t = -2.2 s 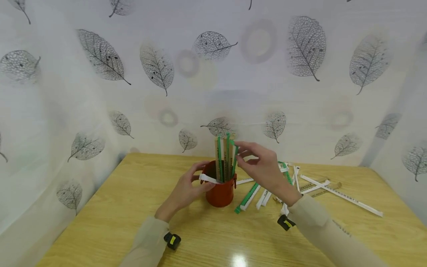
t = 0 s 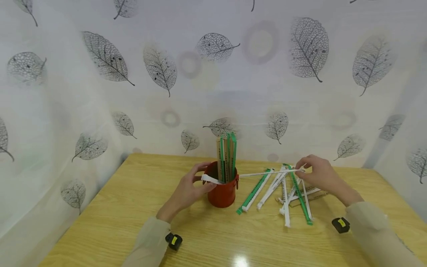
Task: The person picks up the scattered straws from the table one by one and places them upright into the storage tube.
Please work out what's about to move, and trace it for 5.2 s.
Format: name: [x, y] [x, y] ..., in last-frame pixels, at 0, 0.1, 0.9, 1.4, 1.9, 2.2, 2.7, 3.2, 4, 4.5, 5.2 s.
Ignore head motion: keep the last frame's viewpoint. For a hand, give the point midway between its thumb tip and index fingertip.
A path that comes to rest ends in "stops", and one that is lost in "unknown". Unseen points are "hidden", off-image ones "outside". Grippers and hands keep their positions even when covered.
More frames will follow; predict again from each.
white wrapped straw: [268, 173] [271, 172] [282, 165] [280, 158] [254, 138] [241, 148] [237, 159] [234, 162] [232, 157] stops
green wrapped straw: [300, 195] [300, 195] [300, 195] [300, 195] [300, 195] [300, 195] [300, 195] [300, 195] [300, 195] [300, 196] [300, 179]
right hand: [295, 172] [298, 169] [303, 151] [299, 131] [267, 112] [250, 125] [239, 145] [237, 152] [289, 167] [291, 169] [297, 149]

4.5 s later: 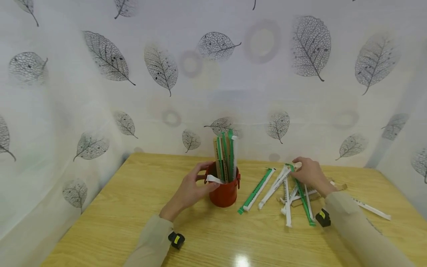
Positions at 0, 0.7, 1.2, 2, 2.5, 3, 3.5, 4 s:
green wrapped straw: [302, 196] [302, 179] [280, 149] [240, 151] [237, 160] [234, 162] [230, 161] [230, 161]
right hand: [293, 168] [299, 149] [284, 124] [244, 128] [237, 144] [236, 152] [268, 145] [291, 164]

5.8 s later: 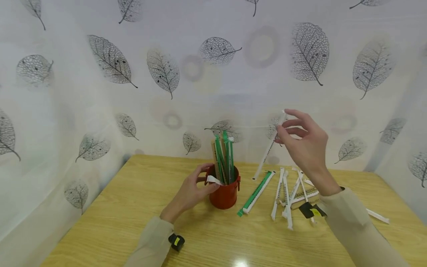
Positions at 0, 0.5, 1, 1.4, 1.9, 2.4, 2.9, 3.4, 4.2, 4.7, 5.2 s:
white wrapped straw: [269, 148] [247, 143] [239, 157] [235, 161] [232, 157] stops
white wrapped straw: [288, 204] [288, 204] [288, 204] [288, 204] [288, 204] [288, 204] [284, 201] [292, 205] [291, 174] [280, 156] [255, 143]
right hand: [280, 120] [256, 116] [241, 136] [236, 147] [242, 147] [280, 163] [283, 177] [287, 172] [297, 146] [286, 134] [264, 120]

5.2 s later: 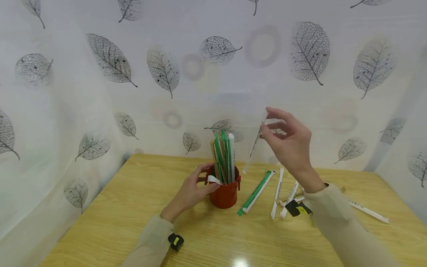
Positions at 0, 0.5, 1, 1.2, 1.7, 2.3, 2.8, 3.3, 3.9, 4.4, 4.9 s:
white wrapped straw: [256, 143] [241, 155] [238, 161] [237, 163] [238, 163] [216, 170] stops
white wrapped straw: [304, 196] [304, 196] [304, 196] [304, 196] [304, 196] [304, 196] [309, 202] [310, 186] [296, 163] [265, 142] [244, 152]
right hand: [264, 120] [246, 134] [241, 147] [238, 152] [242, 151] [298, 166] [298, 176] [306, 157] [296, 134] [271, 122] [248, 134]

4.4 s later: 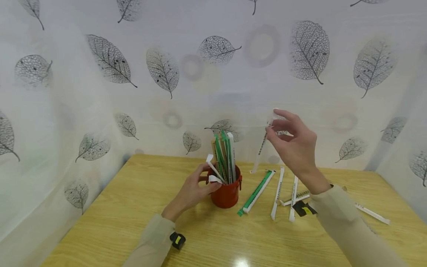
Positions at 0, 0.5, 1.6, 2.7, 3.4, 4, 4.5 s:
white wrapped straw: [263, 143] [243, 152] [237, 163] [235, 160] stops
long white wrapped straw: [370, 213] [370, 213] [370, 213] [370, 213] [312, 182] [312, 176] [290, 156]
right hand: [271, 122] [248, 134] [238, 157] [314, 180] [309, 180] [295, 161] [289, 134]

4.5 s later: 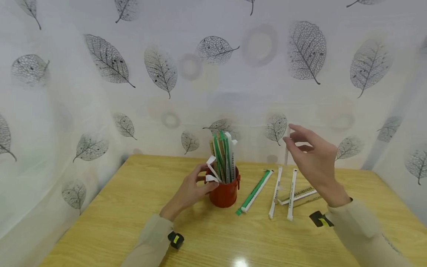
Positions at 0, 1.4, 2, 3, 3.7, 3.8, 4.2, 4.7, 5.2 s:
long white wrapped straw: [286, 154] [236, 160] [235, 164] stops
white wrapped straw: [292, 194] [292, 194] [292, 194] [292, 194] [298, 199] [299, 202] [302, 191] [304, 178] [291, 161]
right hand: [287, 134] [238, 145] [235, 156] [294, 171] [296, 172] [296, 170] [297, 157] [303, 143] [291, 135]

